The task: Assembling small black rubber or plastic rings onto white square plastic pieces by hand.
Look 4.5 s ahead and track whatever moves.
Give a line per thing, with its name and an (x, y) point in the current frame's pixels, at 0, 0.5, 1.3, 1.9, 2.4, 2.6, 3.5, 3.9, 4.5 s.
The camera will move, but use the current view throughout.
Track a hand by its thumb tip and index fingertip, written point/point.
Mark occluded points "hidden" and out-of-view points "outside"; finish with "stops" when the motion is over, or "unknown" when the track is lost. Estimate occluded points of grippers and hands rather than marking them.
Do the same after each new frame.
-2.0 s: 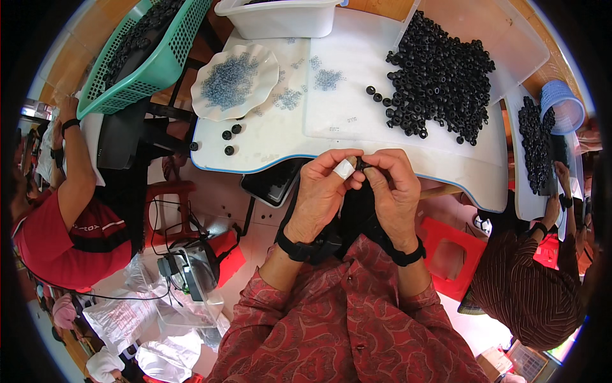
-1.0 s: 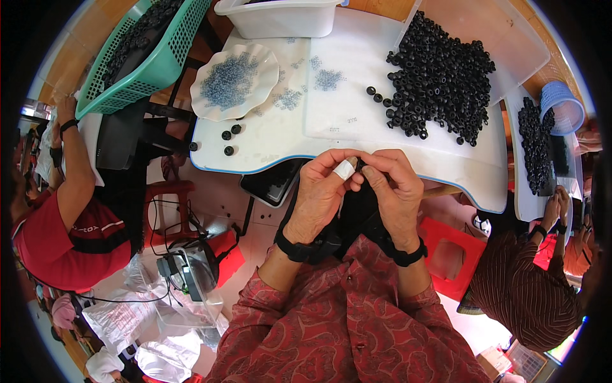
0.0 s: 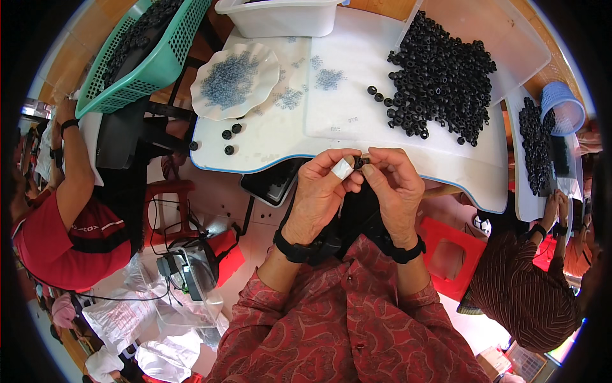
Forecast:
right hand: (367, 168)/(372, 152) (365, 168)/(370, 153) (363, 170)/(366, 147) (362, 169)/(363, 150) (361, 170)/(360, 157) (361, 169)/(362, 160) stops

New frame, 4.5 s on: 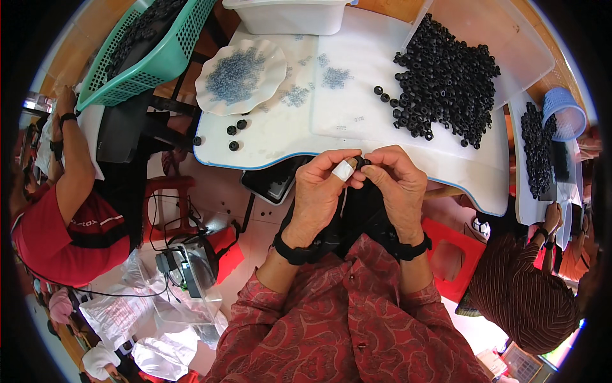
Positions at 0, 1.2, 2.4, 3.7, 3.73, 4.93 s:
black plastic wheel ring: (359, 161) hidden (341, 164) (357, 174) (357, 174) (367, 175)
left hand: (350, 163)/(357, 151) (359, 174)/(356, 162) (333, 162)/(345, 151) (352, 176)/(360, 163) (351, 177)/(360, 163) (369, 188)/(369, 162)
right hand: (368, 168)/(371, 159) (359, 174)/(361, 170) (358, 175)/(362, 167) (338, 180)/(349, 156) (337, 181)/(349, 155) (380, 177)/(376, 168)

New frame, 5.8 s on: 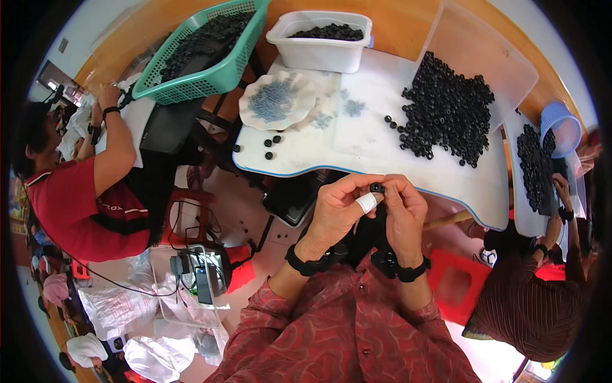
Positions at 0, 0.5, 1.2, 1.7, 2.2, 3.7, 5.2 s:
left hand: (377, 198)/(382, 179) (284, 101)/(288, 92) (303, 13)/(305, 13) (317, 121)/(322, 120) (348, 150)/(351, 145) (403, 168)/(407, 166) (401, 155)/(408, 148)
right hand: (390, 188)/(383, 189) (384, 196)/(379, 198) (391, 198)/(386, 198) (382, 201)/(378, 202) (373, 205)/(369, 207) (411, 184)/(411, 182) (416, 184)/(413, 181)

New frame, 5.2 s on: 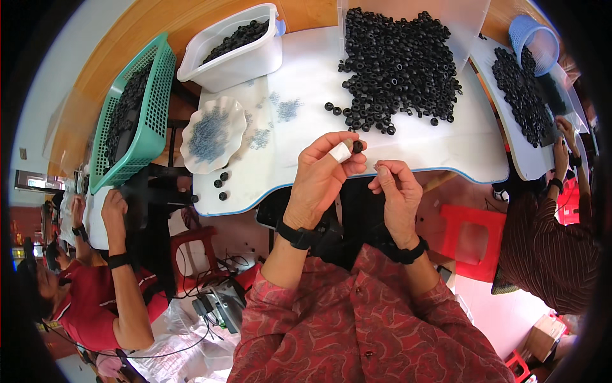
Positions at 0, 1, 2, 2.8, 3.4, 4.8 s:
black plastic wheel ring: (357, 146) (345, 174) (339, 179) (339, 186) (337, 186) hidden
left hand: (349, 148)/(355, 135) (334, 176)/(343, 160) (330, 180)/(338, 168) (332, 186)/(340, 176) (328, 186)/(338, 176) unknown
right hand: (383, 169)/(379, 166) (363, 180)/(361, 172) (353, 182)/(352, 176) (348, 188)/(349, 184) (345, 183)/(346, 183) (354, 134)/(356, 132)

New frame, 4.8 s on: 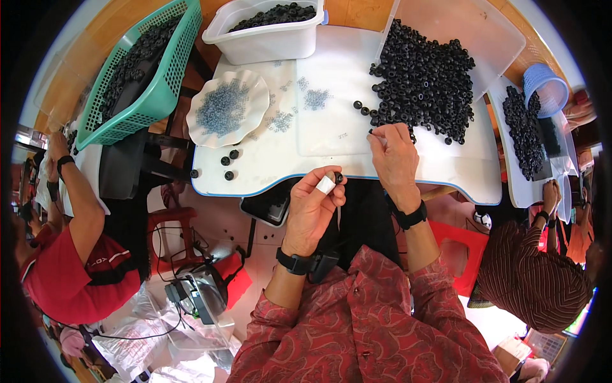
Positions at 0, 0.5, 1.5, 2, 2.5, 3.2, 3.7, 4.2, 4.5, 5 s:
small black ring insert: hidden hidden (374, 133) (367, 162) (363, 168) (365, 169) (357, 174) stops
right hand: (375, 136)/(378, 135) (376, 135)/(379, 131) (375, 138)/(376, 132) (370, 168)/(365, 154) (368, 173)/(359, 157) (368, 174)/(362, 162) (362, 178)/(356, 164) (359, 180)/(361, 163) stops

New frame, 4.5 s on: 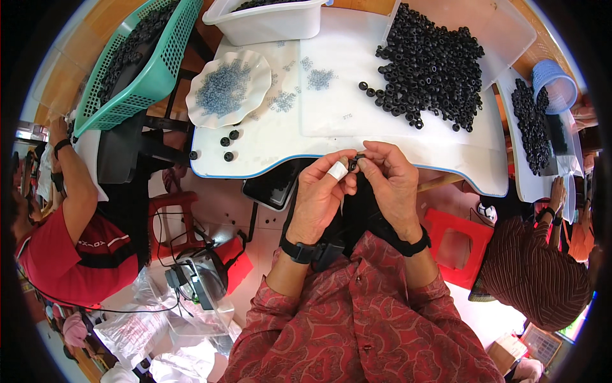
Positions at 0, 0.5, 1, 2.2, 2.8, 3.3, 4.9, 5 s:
small black ring insert: (361, 157) (361, 154) (362, 157) (367, 162) (361, 162) (360, 161) (353, 167) (353, 167)
right hand: (364, 162)/(366, 146) (364, 159)/(366, 144) (364, 161)/(364, 147) (368, 167)/(367, 155) (361, 169)/(362, 156) (361, 166)/(363, 156) (359, 169)/(358, 161) (358, 170)/(357, 162)

